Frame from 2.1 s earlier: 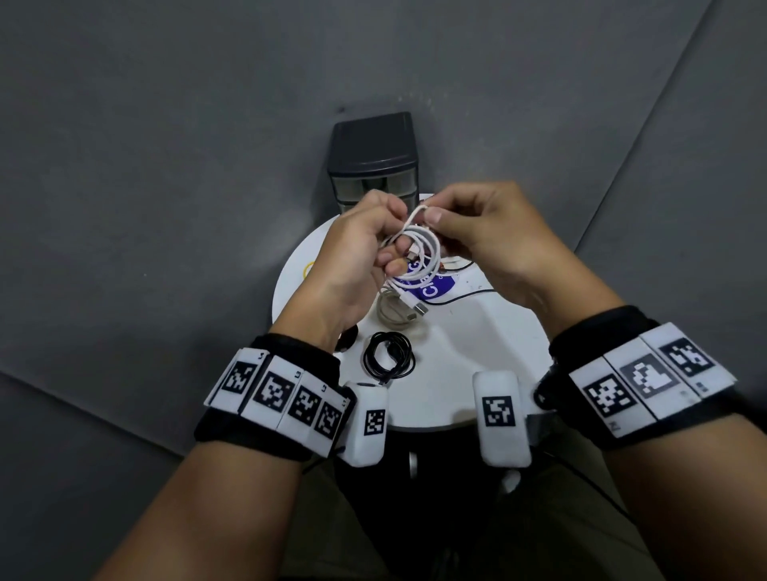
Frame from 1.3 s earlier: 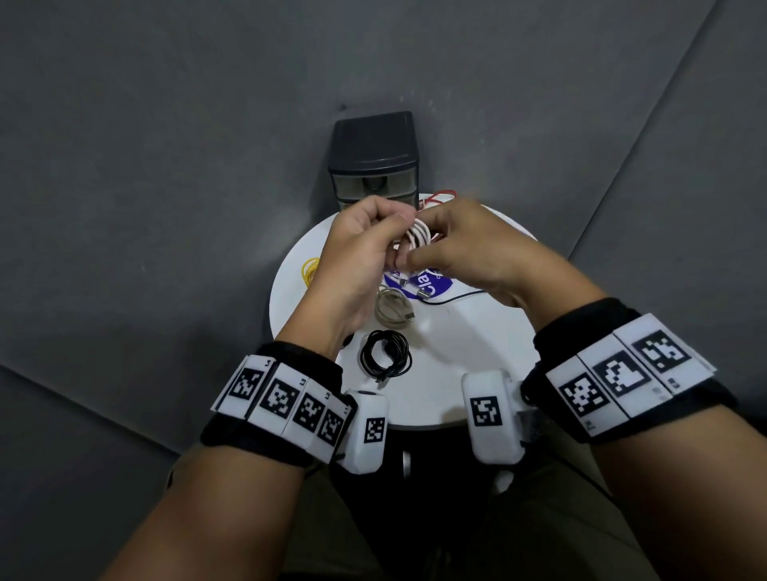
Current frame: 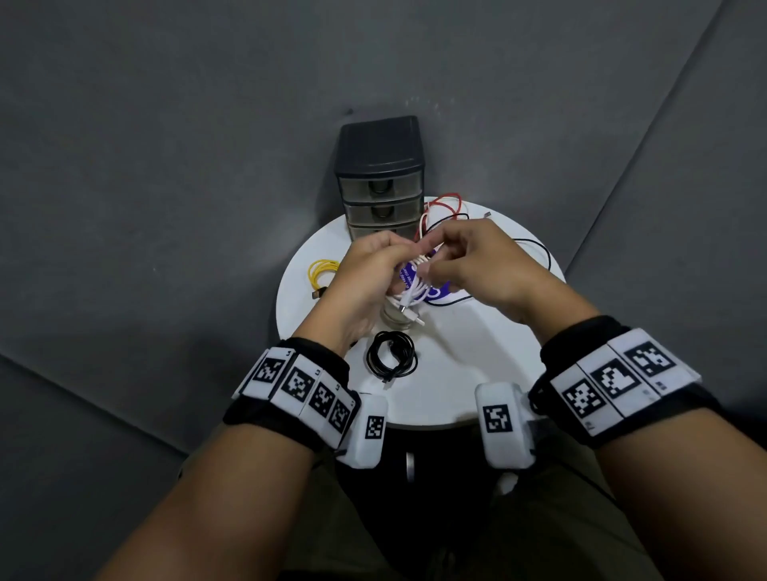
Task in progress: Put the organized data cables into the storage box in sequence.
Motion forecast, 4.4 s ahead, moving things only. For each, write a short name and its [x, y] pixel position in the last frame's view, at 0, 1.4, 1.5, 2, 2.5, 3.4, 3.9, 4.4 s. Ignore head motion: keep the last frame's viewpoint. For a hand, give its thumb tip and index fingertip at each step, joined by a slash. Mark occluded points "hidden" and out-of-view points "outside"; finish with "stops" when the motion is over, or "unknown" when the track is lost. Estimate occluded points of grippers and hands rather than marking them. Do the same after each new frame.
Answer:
thin white data cable: [412, 287] [432, 310] [431, 311] [429, 304] [436, 289] [437, 254] [433, 246] [432, 269]
left hand: [413, 257]/[416, 258] [424, 311]/[440, 290] [425, 313]/[441, 293] [423, 300]/[434, 285] [421, 290]/[436, 274] [426, 270]/[407, 274] [438, 257]/[414, 230] [410, 269]/[424, 250]
right hand: [424, 274]/[420, 259] [436, 313]/[444, 303] [430, 314]/[441, 303] [438, 313]/[439, 294] [448, 299]/[446, 279] [451, 266]/[444, 244] [448, 257]/[445, 235] [442, 272]/[440, 258]

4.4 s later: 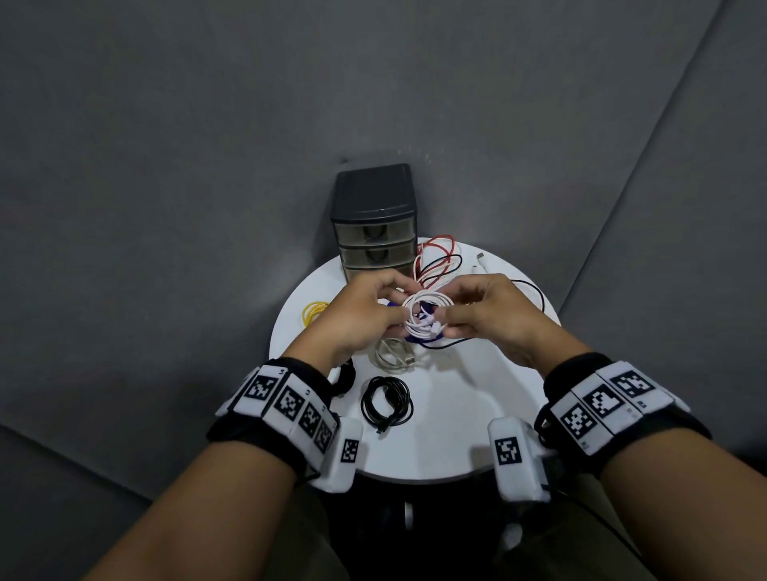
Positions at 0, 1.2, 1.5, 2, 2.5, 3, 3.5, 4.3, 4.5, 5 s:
thin white data cable: [425, 315] [431, 389] stops
black data cable: [533, 289] [482, 335] [482, 335] [478, 310] [489, 211] [503, 119] [563, 119] [480, 353] [455, 353] [405, 342]
left hand: [404, 315]/[418, 297] [411, 308]/[419, 308] [421, 313]/[433, 296] [433, 245]/[445, 239] [480, 172]/[488, 168] [463, 241]/[461, 246] [441, 167]/[457, 183] [335, 265]/[338, 321] [353, 297]/[379, 340] [339, 287]/[372, 318]
right hand: [436, 319]/[434, 305] [477, 346]/[471, 338] [496, 339]/[484, 338] [493, 328]/[496, 323] [463, 210]/[461, 184] [499, 95]/[485, 107] [564, 73]/[589, 33] [487, 440]/[482, 412] [450, 371]/[454, 305] [377, 311]/[391, 330]

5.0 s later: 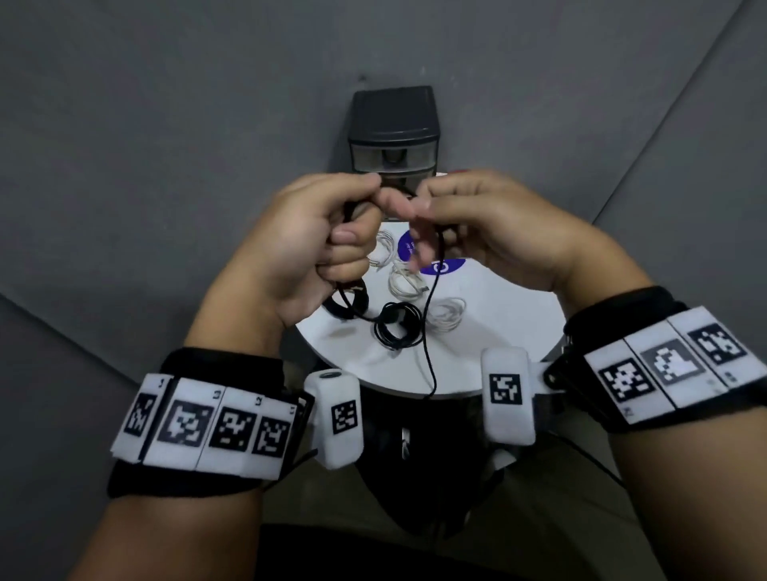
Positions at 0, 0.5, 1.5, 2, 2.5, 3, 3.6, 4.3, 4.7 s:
black data cable: [436, 246] [368, 251] [386, 240] [389, 232] [397, 216] [399, 225] [401, 250] [405, 263] [398, 257]
left hand: [373, 184]/[407, 216] [358, 189]/[392, 186] [388, 200]/[413, 210] [384, 188]/[407, 177] [394, 199]/[447, 209] [402, 189]/[419, 198] [392, 190]/[419, 218] [397, 224]/[416, 222] [398, 203]/[387, 224]
right hand: [409, 213]/[422, 233] [386, 263]/[399, 287] [406, 255]/[420, 280] [413, 269]/[423, 304] [460, 192]/[466, 237] [404, 265]/[405, 296] [425, 200]/[411, 237] [418, 225]/[421, 262] [432, 251]/[432, 258]

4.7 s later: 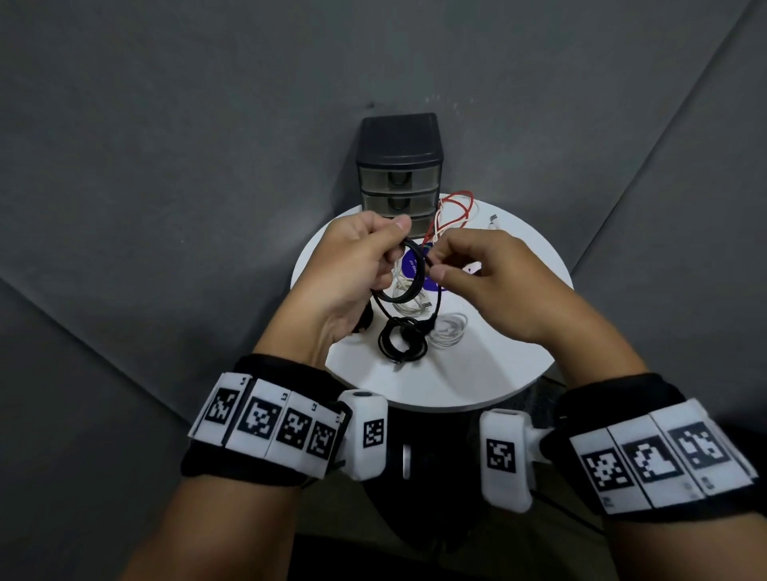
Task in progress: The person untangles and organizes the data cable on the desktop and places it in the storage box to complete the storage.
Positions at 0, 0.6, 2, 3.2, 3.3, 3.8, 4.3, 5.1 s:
black data cable: [403, 274] [416, 270] [417, 276] [441, 292] [442, 293] [450, 288] [438, 252] [461, 264]
left hand: [404, 224]/[394, 243] [418, 214]/[408, 230] [415, 224]/[418, 242] [426, 276]/[432, 238] [427, 279]/[430, 239] [441, 270]/[437, 242] [424, 238]/[417, 224] [442, 247]/[448, 247]
right hand: [435, 269]/[435, 275] [457, 217]/[449, 211] [432, 266]/[434, 240] [436, 296]/[440, 255] [437, 298]/[441, 268] [443, 280]/[452, 273] [458, 258]/[459, 250] [480, 264]/[481, 258]

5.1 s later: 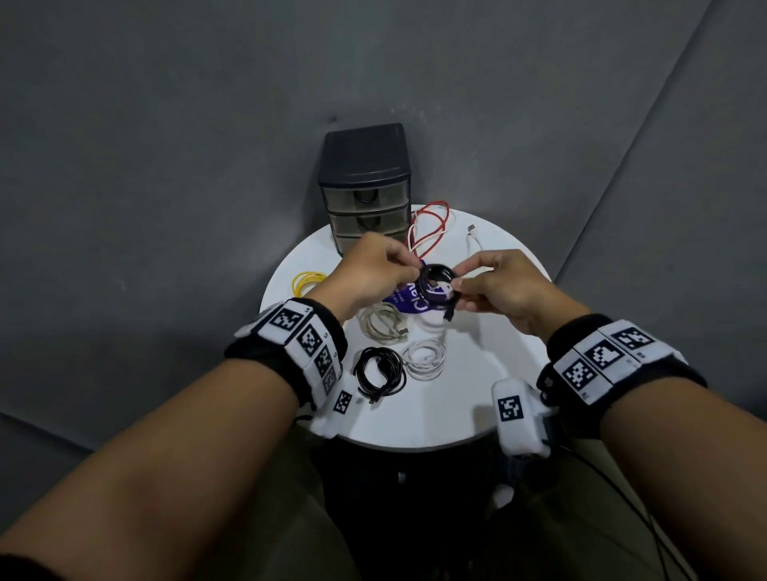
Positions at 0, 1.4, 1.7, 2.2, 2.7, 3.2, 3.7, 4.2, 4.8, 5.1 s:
black data cable: [436, 286] [438, 323] stops
white data cable: [472, 240] [436, 279] [444, 245] [486, 165] [468, 149] [435, 158] [421, 263] [364, 212] [335, 283] [372, 269]
left hand: [414, 271]/[420, 270] [417, 243]/[425, 240] [424, 198]/[439, 194] [432, 135]/[442, 115] [388, 51]/outside outside [353, 217]/[368, 209] [291, 229]/[327, 240] [339, 275]/[363, 264] [351, 280]/[396, 291]
right hand: [456, 286]/[456, 279] [460, 281]/[458, 281] [470, 259]/[475, 254] [547, 162]/[548, 162] [594, 63]/[592, 48] [464, 257]/[447, 258] [440, 279]/[376, 248] [410, 226]/[397, 245] [343, 315]/[356, 339] [382, 227]/[408, 256]

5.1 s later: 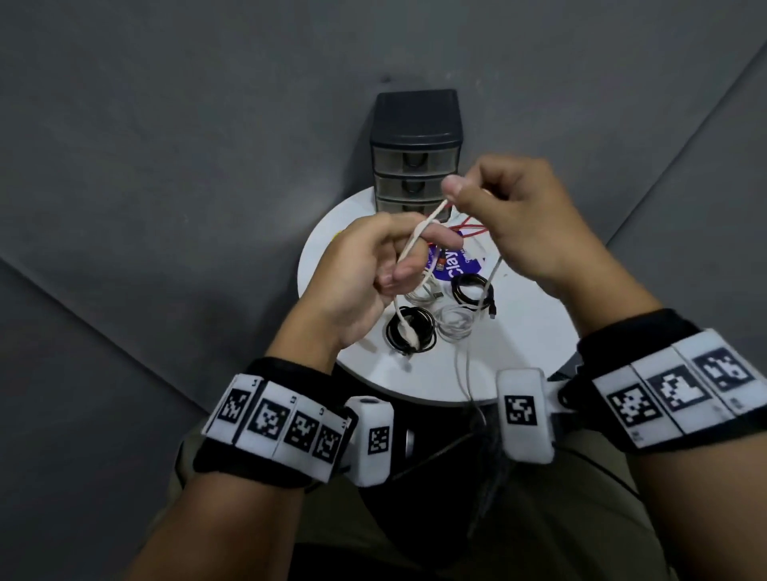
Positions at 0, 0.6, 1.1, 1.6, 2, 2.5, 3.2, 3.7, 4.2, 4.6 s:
white data cable: [429, 223] [406, 244] [400, 219] [384, 205] [383, 209] [394, 238] [403, 243] [424, 253] [439, 227] [441, 219]
left hand: [410, 230]/[453, 245] [398, 234]/[428, 248] [395, 210]/[419, 199] [376, 161]/[418, 157] [382, 197]/[410, 201] [403, 209]/[424, 262] [394, 197]/[408, 230] [426, 215]/[424, 225] [435, 186]/[434, 197] [436, 181]/[437, 195]
right hand: [447, 180]/[467, 213] [430, 226]/[438, 251] [415, 261]/[417, 289] [418, 240]/[421, 274] [401, 231]/[407, 261] [427, 219]/[434, 232] [420, 233]/[431, 264] [442, 238]/[442, 266] [470, 219]/[462, 225] [485, 178]/[478, 170]

